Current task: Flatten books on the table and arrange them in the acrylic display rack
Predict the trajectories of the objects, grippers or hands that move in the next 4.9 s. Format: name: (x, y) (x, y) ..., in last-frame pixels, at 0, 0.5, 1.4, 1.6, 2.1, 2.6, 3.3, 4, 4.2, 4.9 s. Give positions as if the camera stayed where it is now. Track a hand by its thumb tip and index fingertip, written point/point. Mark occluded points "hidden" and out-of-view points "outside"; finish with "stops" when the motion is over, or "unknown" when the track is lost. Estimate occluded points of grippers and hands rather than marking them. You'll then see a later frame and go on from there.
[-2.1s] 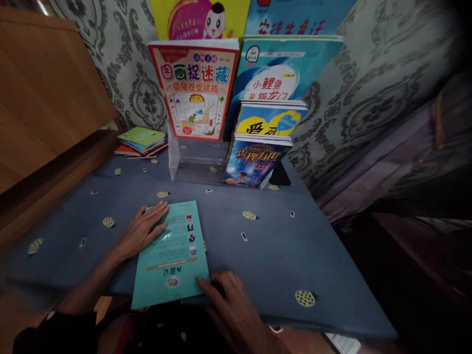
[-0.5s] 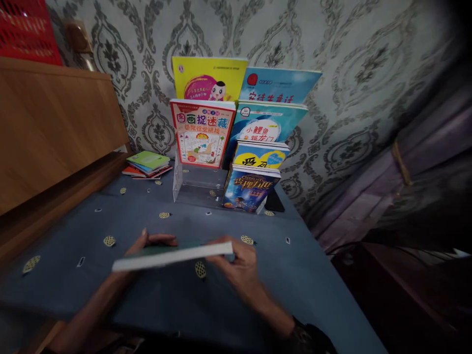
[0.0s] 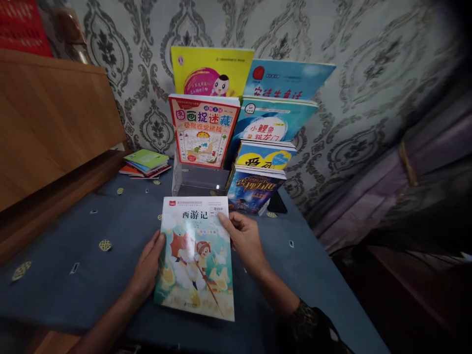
teal and white Journey to the West book: (195, 254) (198, 261) stops
left hand: (161, 233)/(165, 229) (177, 246)/(178, 241) (182, 235)/(184, 221) (184, 234)/(185, 222) (186, 234)/(187, 221) (192, 235)/(192, 221) (207, 236)/(208, 222) (222, 235)/(226, 222) (222, 235)/(226, 222) (221, 232)/(227, 229)
right hand: (218, 214)/(225, 230) (217, 230)/(220, 235) (221, 236)/(218, 226) (221, 236)/(218, 224) (222, 235)/(219, 222) (223, 234)/(219, 222) (226, 233)/(220, 222) (227, 232)/(222, 223) (228, 231)/(222, 223) (227, 231)/(219, 219)

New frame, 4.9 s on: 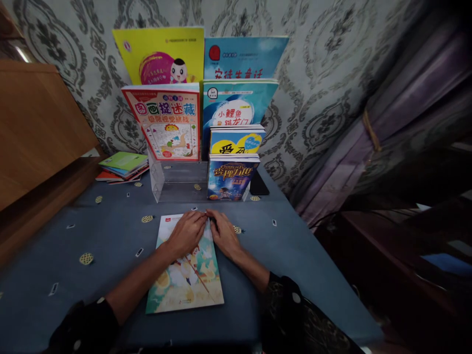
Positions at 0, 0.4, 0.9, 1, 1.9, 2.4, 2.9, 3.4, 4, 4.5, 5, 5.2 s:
left hand: (206, 223)/(212, 219) (205, 225)/(210, 218) (206, 231)/(212, 222) (207, 232)/(212, 223) (210, 243)/(215, 231) (212, 254)/(220, 240) (214, 269)/(222, 254) (216, 294)/(226, 274) (221, 323)/(230, 292) (212, 326)/(227, 302) (189, 326)/(212, 304) (182, 329)/(205, 305)

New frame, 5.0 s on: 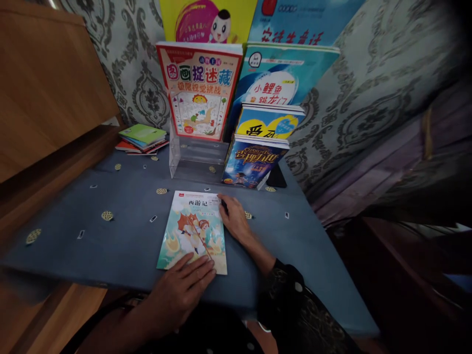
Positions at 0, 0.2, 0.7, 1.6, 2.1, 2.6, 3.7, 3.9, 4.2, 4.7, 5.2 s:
left hand: (194, 285)/(218, 272) (188, 286)/(212, 272) (178, 286)/(200, 271) (183, 252)/(195, 236) (184, 228)/(192, 214) (185, 213)/(191, 201) (189, 207)/(191, 196) (189, 207)/(191, 196) (189, 207)/(192, 196) (195, 208)/(198, 196) (197, 209)/(199, 197)

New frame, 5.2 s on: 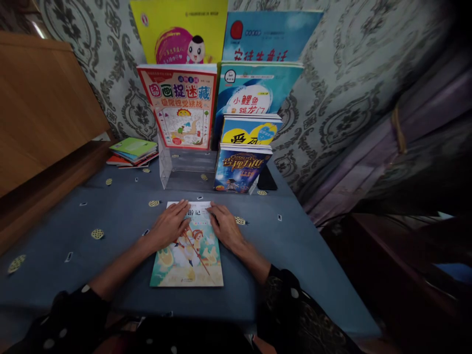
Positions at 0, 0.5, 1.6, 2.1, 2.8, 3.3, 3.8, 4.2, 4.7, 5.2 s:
teal and white Journey to the West book: (188, 242) (188, 242) (188, 242) (188, 242) (188, 242) (188, 242) (187, 242) (183, 240) (182, 238) (182, 234)
left hand: (190, 219)/(192, 206) (204, 218)/(207, 207) (211, 215)/(215, 203) (212, 214)/(216, 203) (212, 215)/(217, 204) (212, 216)/(217, 205) (208, 214)/(213, 202) (196, 205)/(203, 195) (194, 204)/(201, 195) (201, 217)/(208, 207)
right hand: (211, 215)/(203, 211) (212, 213)/(205, 211) (214, 213)/(207, 208) (214, 212)/(206, 207) (215, 213)/(209, 211) (215, 212)/(208, 211) (212, 213)/(204, 207) (199, 209)/(193, 199) (198, 207)/(191, 198) (205, 222)/(197, 211)

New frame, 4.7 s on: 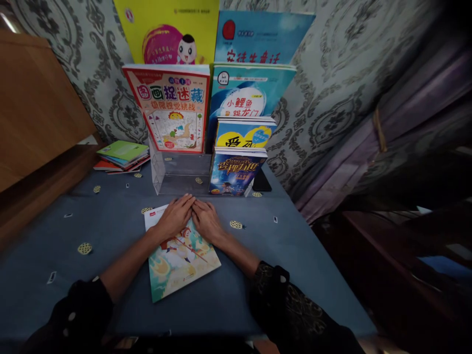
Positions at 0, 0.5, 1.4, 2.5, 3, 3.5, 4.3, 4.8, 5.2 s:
teal and white Journey to the West book: (178, 247) (177, 243) (177, 243) (177, 243) (177, 243) (177, 243) (177, 243) (176, 241) (175, 237)
left hand: (189, 210)/(196, 200) (197, 223)/(204, 212) (213, 284)/(230, 266) (214, 275)/(222, 261) (216, 288)/(222, 260) (211, 276)/(220, 267) (205, 272)/(215, 269) (180, 254)/(190, 242) (155, 232)/(150, 218)
right hand: (193, 213)/(186, 203) (201, 228)/(193, 217) (229, 295)/(217, 273) unknown

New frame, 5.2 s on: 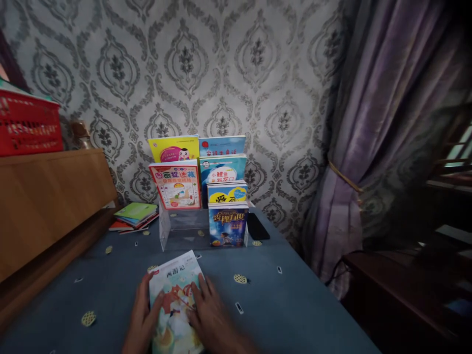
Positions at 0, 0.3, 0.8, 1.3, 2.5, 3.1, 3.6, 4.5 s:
teal and white Journey to the West book: (178, 300) (181, 304) (180, 301) (183, 281) (177, 177) (178, 179) (183, 180) (180, 184)
left hand: (159, 289)/(155, 274) (144, 276)/(141, 273) (163, 274)/(172, 276) (156, 249)/(169, 255) (149, 170)/(159, 172) (156, 170)/(159, 176) (162, 180)/(160, 184) (161, 186)/(163, 187)
right hand: (188, 312)/(190, 285) (194, 305)/(190, 285) (196, 302)/(195, 280) (209, 268)/(207, 258) (195, 181)/(194, 181) (192, 181)/(194, 164) (199, 179)/(197, 162) (197, 175)/(193, 160)

